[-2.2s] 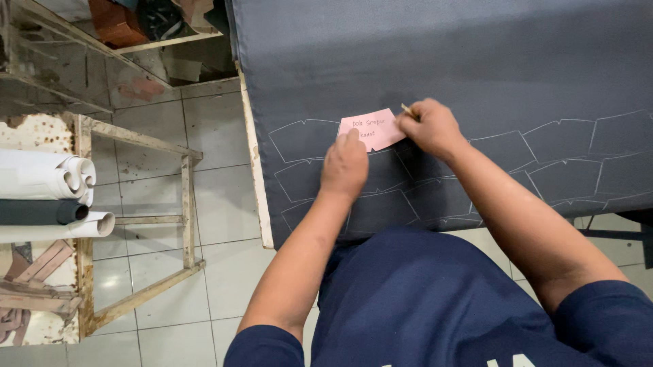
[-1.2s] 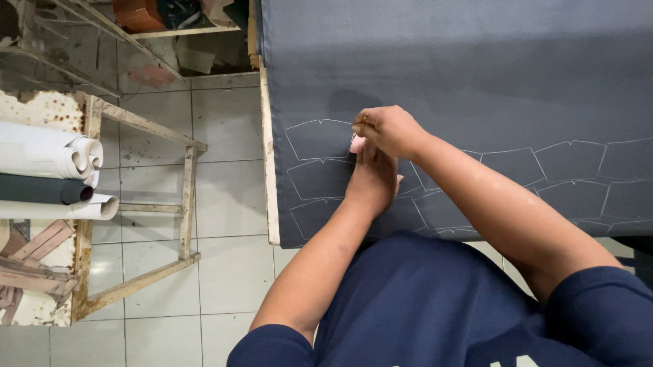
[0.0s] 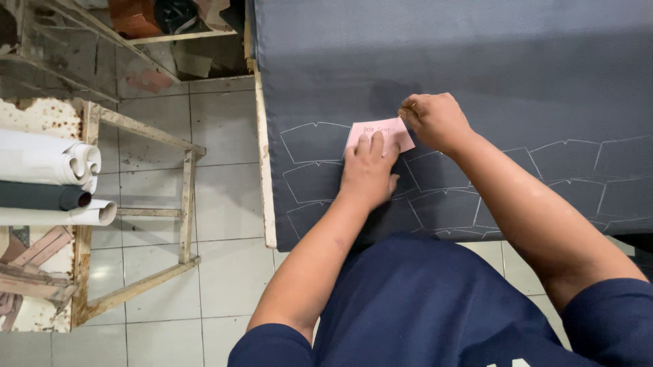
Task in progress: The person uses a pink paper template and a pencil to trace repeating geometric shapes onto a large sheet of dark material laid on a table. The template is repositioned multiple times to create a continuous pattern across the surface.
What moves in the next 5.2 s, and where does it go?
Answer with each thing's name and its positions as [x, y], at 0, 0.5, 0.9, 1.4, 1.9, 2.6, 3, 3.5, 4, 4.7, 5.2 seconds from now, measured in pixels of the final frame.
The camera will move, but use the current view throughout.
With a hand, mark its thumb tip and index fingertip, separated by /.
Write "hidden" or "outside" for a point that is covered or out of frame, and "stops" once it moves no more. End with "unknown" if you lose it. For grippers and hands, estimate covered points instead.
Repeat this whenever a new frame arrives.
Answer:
pink paper template: [380, 134] [393, 137] [396, 139] [395, 134] [393, 134] [391, 135] [385, 135] [462, 136] [439, 128] stops
thin yellow pencil: [402, 114] [420, 141] [420, 145] [388, 153] [388, 153] [423, 150] [443, 148] [512, 130] [481, 123] [474, 123] [473, 123]
left hand: [395, 179]/[396, 144] [398, 141]/[391, 144] [397, 124]/[390, 143] [394, 134]/[397, 121] [391, 113]/[384, 142] [384, 123]/[385, 129] [368, 140]/[365, 118] [434, 173]/[436, 167] [395, 141]/[401, 122] [408, 139]/[401, 123] [407, 138]/[401, 122]
right hand: [400, 111]/[404, 109] [420, 139]/[422, 138] [419, 146]/[420, 145] [391, 157]/[391, 152] [388, 158]/[390, 153] [375, 159]/[375, 157] [440, 158]/[429, 149] [492, 140]/[498, 126] [465, 132]/[471, 132] [460, 134]/[467, 134] [460, 133]/[467, 134]

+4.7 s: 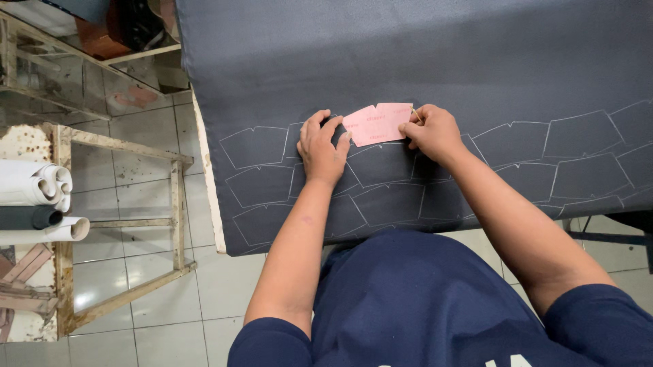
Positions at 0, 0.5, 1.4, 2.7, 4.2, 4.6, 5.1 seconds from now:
pink paper template: [377, 123] [378, 123] [377, 123] [378, 123] [379, 122] [360, 125] [378, 113]
thin yellow pencil: [415, 113] [415, 114] [414, 116] [415, 107] [419, 108] [389, 117] [352, 128]
left hand: [349, 136]/[341, 120] [348, 134]/[341, 119] [351, 137]/[342, 120] [342, 138]/[341, 118] [359, 144]/[361, 125] [397, 151]/[387, 130] [396, 149]/[395, 128]
right hand: [402, 126]/[410, 125] [402, 125]/[411, 125] [402, 126]/[411, 126] [405, 141]/[410, 104] [408, 141]/[414, 106] [365, 111]/[366, 109] [353, 138]/[355, 137]

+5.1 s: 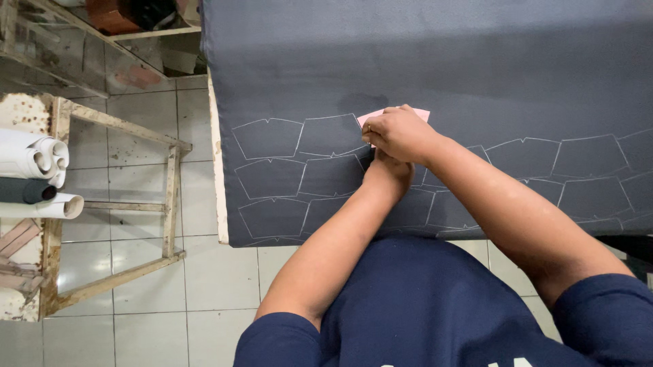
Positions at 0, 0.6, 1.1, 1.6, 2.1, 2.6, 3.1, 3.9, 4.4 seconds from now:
pink paper template: [392, 117] [374, 126] [386, 125] [390, 124] [397, 124] [403, 125] [405, 122] [393, 126] [396, 126]
thin yellow pencil: [366, 129] [367, 109] [395, 106] [407, 102] [435, 108] [429, 141] [382, 147] [422, 113] [426, 117]
left hand: [406, 155]/[406, 133] [397, 155]/[397, 138] [399, 154]/[400, 139] [398, 156]/[401, 134] [390, 150]/[406, 137] [377, 140]/[393, 131] [377, 138]/[391, 126] [383, 151]/[380, 122] [384, 153]/[385, 124]
right hand: [366, 139]/[368, 139] [367, 110]/[370, 106] [396, 104]/[398, 102] [408, 102]/[410, 99] [435, 108]/[436, 104] [428, 140]/[429, 141] [388, 151]/[384, 146] [413, 135]/[427, 111] [415, 146]/[425, 105]

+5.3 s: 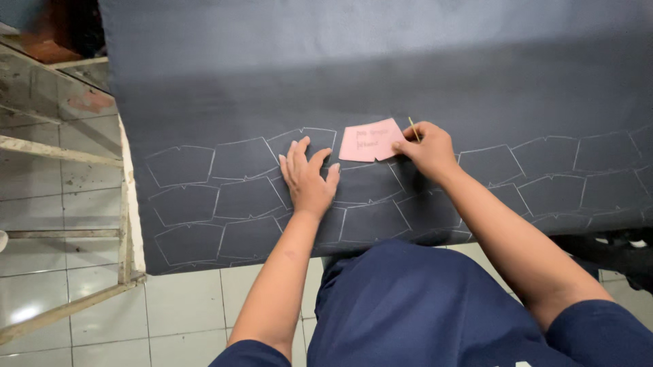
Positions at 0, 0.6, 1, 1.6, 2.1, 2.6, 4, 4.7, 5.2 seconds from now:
pink paper template: [370, 141] [363, 144] [361, 144] [362, 142] [360, 139] [344, 148] [378, 142] stops
thin yellow pencil: [413, 128] [402, 135] [403, 137] [397, 135] [331, 136] [335, 122] [401, 150] [373, 160] [360, 163]
left hand: [337, 168]/[327, 152] [333, 164]/[331, 161] [333, 165]/[331, 162] [362, 165]/[365, 155] [369, 181]/[368, 158] [369, 171]/[369, 154] [377, 135]/[374, 148] [370, 147]/[374, 130] [368, 125]/[367, 145]
right hand: [396, 143]/[405, 136] [390, 145]/[394, 137] [391, 147]/[392, 139] [388, 144]/[392, 136] [324, 142]/[327, 142] [330, 123]/[334, 122] [400, 152]/[401, 150] [374, 162]/[374, 158] [363, 166]/[361, 162]

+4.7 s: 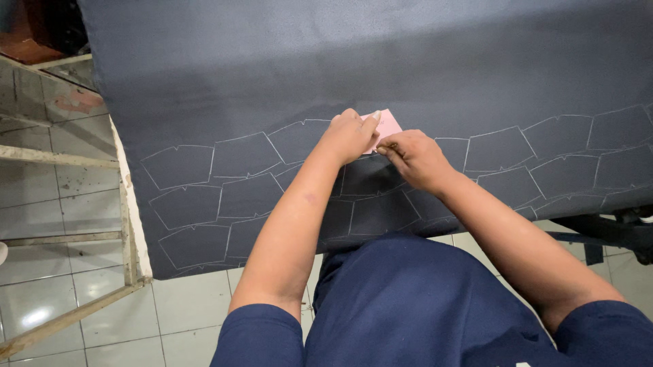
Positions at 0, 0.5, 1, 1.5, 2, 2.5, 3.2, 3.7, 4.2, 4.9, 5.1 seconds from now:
pink paper template: [382, 127] [382, 126] [374, 131] [415, 129] [430, 114] [426, 117] [427, 118] [426, 117] [424, 118] [420, 108] [418, 106]
thin yellow pencil: [380, 149] [367, 153] [410, 135] [452, 117] [475, 94] [469, 101] [466, 104] [463, 101] [461, 102] [408, 119] [405, 121]
left hand: [374, 134]/[378, 117] [372, 112]/[371, 133] [367, 146]/[361, 122] [395, 137]/[394, 138] [394, 137]/[392, 113] [392, 140]/[390, 110] [408, 144]/[391, 112] [404, 141]/[387, 114] [401, 144]/[394, 119] [436, 150]/[428, 131] [432, 152]/[428, 137]
right hand: [381, 150]/[381, 147] [369, 156]/[367, 151] [392, 131]/[386, 134] [440, 121]/[431, 132] [457, 108]/[460, 105] [453, 112]/[457, 113] [453, 112]/[457, 115] [453, 111]/[458, 114] [451, 113]/[456, 120] [404, 127]/[406, 129] [401, 129]/[402, 131]

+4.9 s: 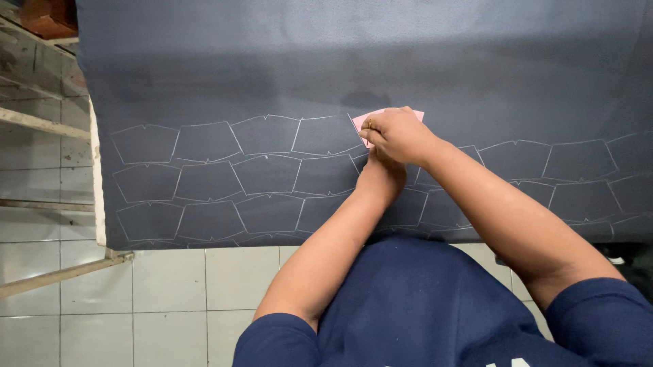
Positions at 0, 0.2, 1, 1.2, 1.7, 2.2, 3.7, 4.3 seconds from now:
pink paper template: [388, 118] [388, 117] [379, 127] [380, 126] [383, 126] [390, 124] [389, 126] [456, 126]
thin yellow pencil: [367, 126] [366, 129] [384, 104] [390, 105] [396, 104] [429, 106] [426, 116] hidden
left hand: [398, 161]/[394, 142] [397, 163]/[396, 148] [392, 155]/[392, 138] [391, 157]/[391, 134] [391, 158]/[392, 135] [389, 166]/[396, 139] [391, 163]/[391, 133] [392, 165]/[381, 126]
right hand: [362, 133]/[366, 136] [361, 135]/[363, 137] [381, 101]/[383, 100] [389, 102]/[391, 100] [397, 102]/[397, 100] [426, 105]/[428, 104] [409, 142]/[426, 113] [494, 136]/[499, 132]

